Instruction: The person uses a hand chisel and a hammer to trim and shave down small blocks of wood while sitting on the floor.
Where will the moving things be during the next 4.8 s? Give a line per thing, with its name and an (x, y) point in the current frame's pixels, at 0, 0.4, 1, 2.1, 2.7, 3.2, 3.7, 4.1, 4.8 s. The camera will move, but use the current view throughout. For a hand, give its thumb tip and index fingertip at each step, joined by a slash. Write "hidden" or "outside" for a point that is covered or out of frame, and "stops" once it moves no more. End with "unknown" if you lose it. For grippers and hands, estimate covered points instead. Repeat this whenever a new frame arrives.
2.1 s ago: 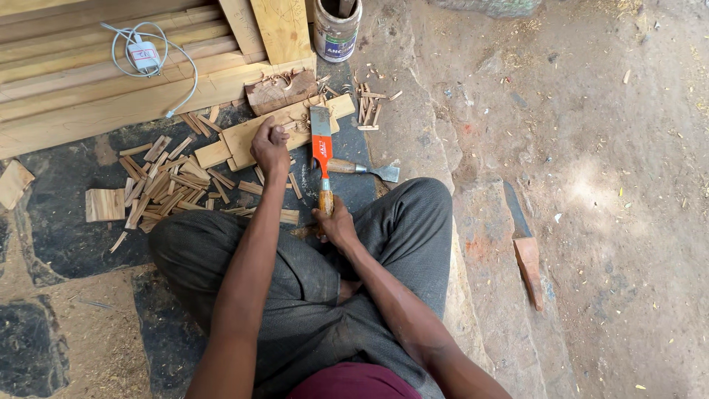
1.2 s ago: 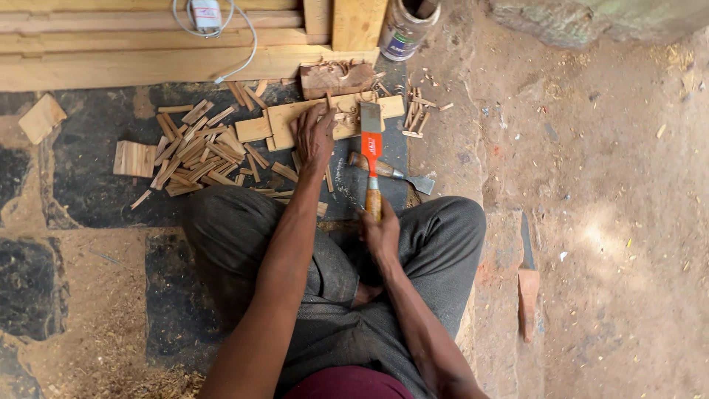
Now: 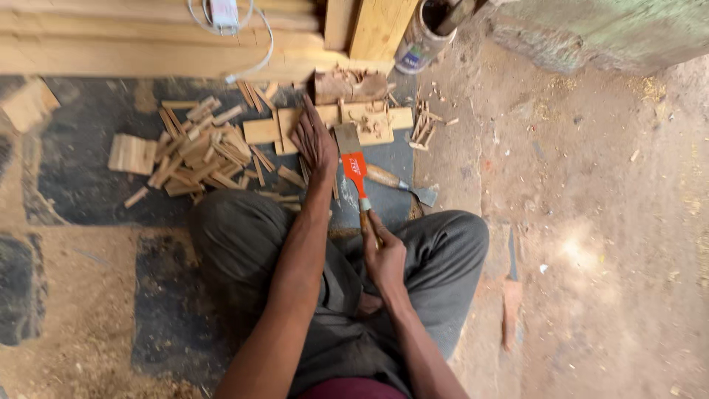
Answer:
wide orange chisel with wooden handle: (357, 177) (353, 158) (377, 166) (356, 156) (352, 150) (359, 175) (360, 170) (377, 169) (353, 159)
left hand: (322, 121)/(301, 90) (316, 121)/(299, 89) (339, 129)/(339, 101) (334, 126)/(311, 89) (321, 120)/(306, 88) (322, 126)/(304, 87) (334, 124)/(316, 90) (345, 128)/(341, 109) (325, 122)/(312, 88)
right hand: (367, 226)/(373, 209) (367, 210)/(370, 195) (374, 216)/(382, 200) (361, 209)/(371, 191) (362, 205)/(366, 191) (367, 222)/(372, 204) (367, 223)/(377, 200) (371, 223)/(388, 199) (363, 214)/(370, 198)

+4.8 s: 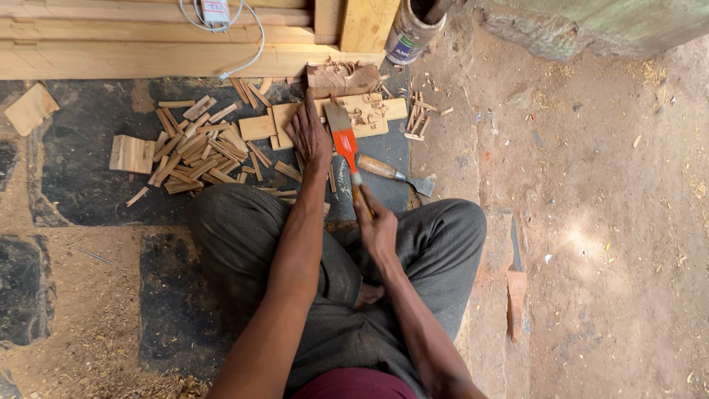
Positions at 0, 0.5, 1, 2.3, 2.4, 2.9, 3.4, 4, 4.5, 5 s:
wide orange chisel with wooden handle: (348, 152) (348, 155) (347, 148) (350, 165) (346, 159) (354, 166) (349, 151) (369, 141) (376, 157) (374, 155)
left hand: (319, 117)/(305, 83) (315, 111)/(304, 80) (317, 113)/(307, 83) (312, 119)/(296, 89) (311, 121)/(296, 88) (311, 118)/(296, 89) (312, 117)/(295, 85) (329, 116)/(323, 89) (311, 87)/(323, 91) (335, 99)/(335, 96)
right hand: (360, 206)/(367, 190) (358, 198)/(364, 183) (357, 193)/(363, 179) (367, 216)/(369, 201) (362, 205)/(365, 188) (374, 214)/(374, 201) (362, 195)/(366, 184) (375, 194)/(379, 175) (367, 204)/(380, 187) (363, 202)/(375, 185)

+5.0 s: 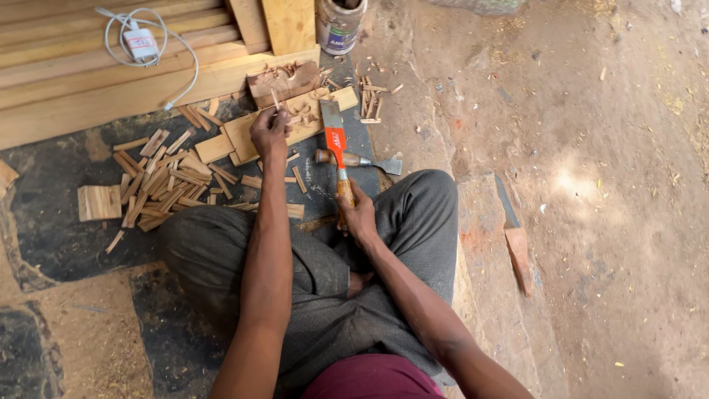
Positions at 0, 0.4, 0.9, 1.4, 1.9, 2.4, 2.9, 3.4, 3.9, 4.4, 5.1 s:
wide orange chisel with wooden handle: (337, 149) (336, 148) (335, 149) (332, 151) (339, 148) (306, 155) (303, 148) (311, 163) (303, 151) (301, 143) (337, 147)
left hand: (285, 104)/(285, 101) (268, 118)/(266, 106) (265, 116)/(263, 104) (282, 127)/(279, 120) (285, 123)/(258, 101) (283, 133)/(235, 106) (281, 133)/(233, 106) (277, 130)/(232, 103) (265, 128)/(230, 100) (277, 126)/(234, 103) (249, 95)/(264, 100)
right hand: (337, 195)/(346, 177) (335, 194)/(349, 175) (333, 193)/(345, 175) (330, 199)/(345, 180) (343, 201)/(356, 177) (328, 200)/(332, 182) (328, 193)/(333, 177) (334, 207)/(338, 188) (327, 195)/(330, 178) (325, 187)/(328, 169) (344, 193)/(351, 176)

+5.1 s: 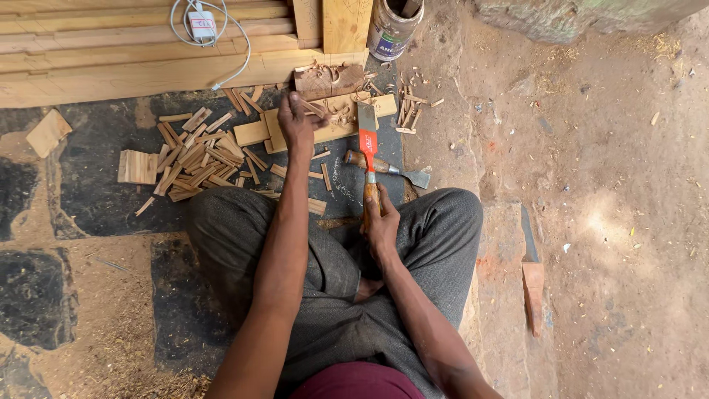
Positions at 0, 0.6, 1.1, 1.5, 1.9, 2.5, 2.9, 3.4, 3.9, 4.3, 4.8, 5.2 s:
wide orange chisel with wooden handle: (369, 152) (369, 150) (369, 150) (369, 151) (370, 150) (348, 167) (348, 163) (344, 156) (346, 166) (342, 159) (343, 142) (374, 149)
thin wooden stick: (311, 107) (320, 96) (317, 105) stops
left hand: (294, 89)/(307, 95) (331, 99)/(330, 92) (312, 107)/(308, 98) (317, 112)/(319, 112) (327, 120)/(313, 102) (310, 122)/(283, 90) (315, 123)/(283, 92) (305, 117)/(276, 86) (315, 120)/(280, 91) (304, 121)/(279, 89) (320, 124)/(289, 91) (331, 124)/(324, 108)
right hand: (369, 198)/(377, 182) (368, 195)/(379, 180) (368, 195)/(379, 180) (368, 197)/(379, 183) (365, 206)/(381, 184) (365, 215)/(369, 201) (362, 208)/(367, 195) (359, 203)/(364, 189) (357, 206)/(363, 189) (353, 200)/(358, 182) (359, 191)/(364, 175) (374, 194)/(384, 180)

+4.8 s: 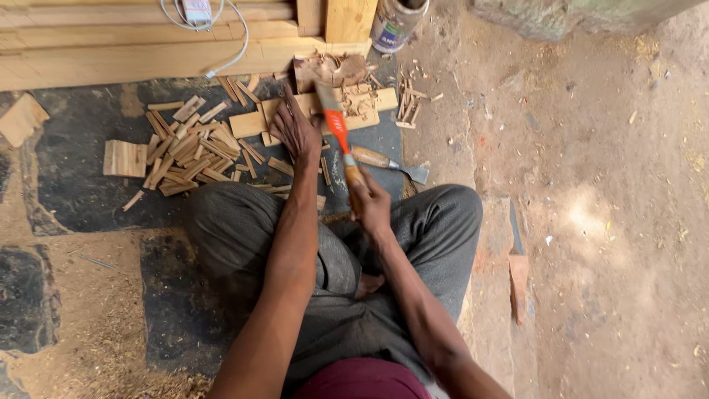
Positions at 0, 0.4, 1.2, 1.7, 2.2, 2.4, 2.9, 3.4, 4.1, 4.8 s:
wide orange chisel with wooden handle: (339, 133) (370, 141) (345, 155) (335, 137) (334, 134) (359, 143) (342, 153) (340, 143) (380, 122) (484, 160)
thin wooden stick: (316, 96) (314, 96) (318, 93) (318, 93) (318, 93) (317, 94) (375, 109) hidden hidden hidden
left hand: (314, 114)/(283, 79) (327, 114)/(319, 98) (311, 111)/(286, 77) (300, 108)/(284, 74) (309, 115)/(290, 80) (317, 104)/(318, 84) (380, 108)/(372, 113) (342, 132)/(339, 124) (350, 189)/(338, 176) (354, 222)/(331, 205)
right hand: (355, 184)/(360, 167) (369, 186)/(379, 173) (356, 201)/(362, 184) (350, 188)/(355, 170) (348, 186)/(355, 165) (360, 200)/(369, 180) (332, 195)/(350, 175) (328, 198)/(347, 178) (353, 191)/(373, 167) (419, 225)/(432, 209)

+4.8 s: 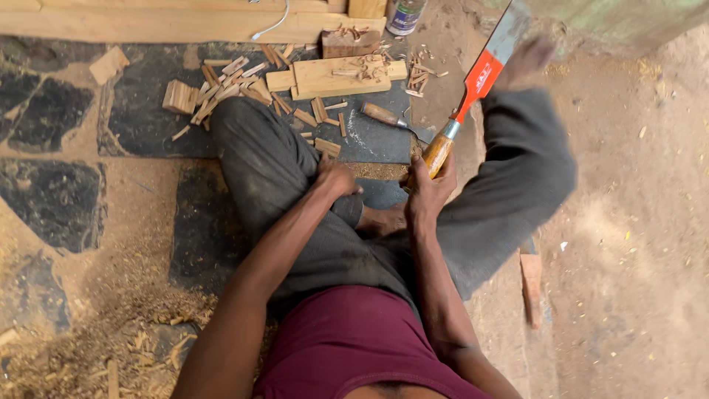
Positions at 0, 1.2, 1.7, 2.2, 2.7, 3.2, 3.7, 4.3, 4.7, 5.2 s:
wide orange chisel with wooden handle: (472, 94) (361, 165) (358, 165) (353, 163) (353, 162) (348, 161) (359, 167) (373, 129) (365, 143) (365, 132)
thin wooden stick: hidden hidden hidden (220, 99) (238, 86) (300, 63) (338, 87) (344, 80) stops
left hand: (364, 191)/(344, 179) (237, 123)/(229, 123) (237, 135)/(222, 113) (227, 128)/(215, 116) (229, 82)/(229, 76) (285, 69)/(288, 67) (331, 94)/(332, 91) (346, 111)/(328, 85) (345, 113)/(318, 82) (348, 114)/(318, 83)
right hand: (417, 157)/(429, 147) (380, 212)/(380, 196) (375, 211)/(376, 194) (371, 209)/(373, 192) (368, 206)/(370, 191) (364, 205)/(369, 189) (375, 216)/(378, 200) (376, 182)/(390, 161) (378, 183)/(386, 173) (379, 174)/(384, 161)

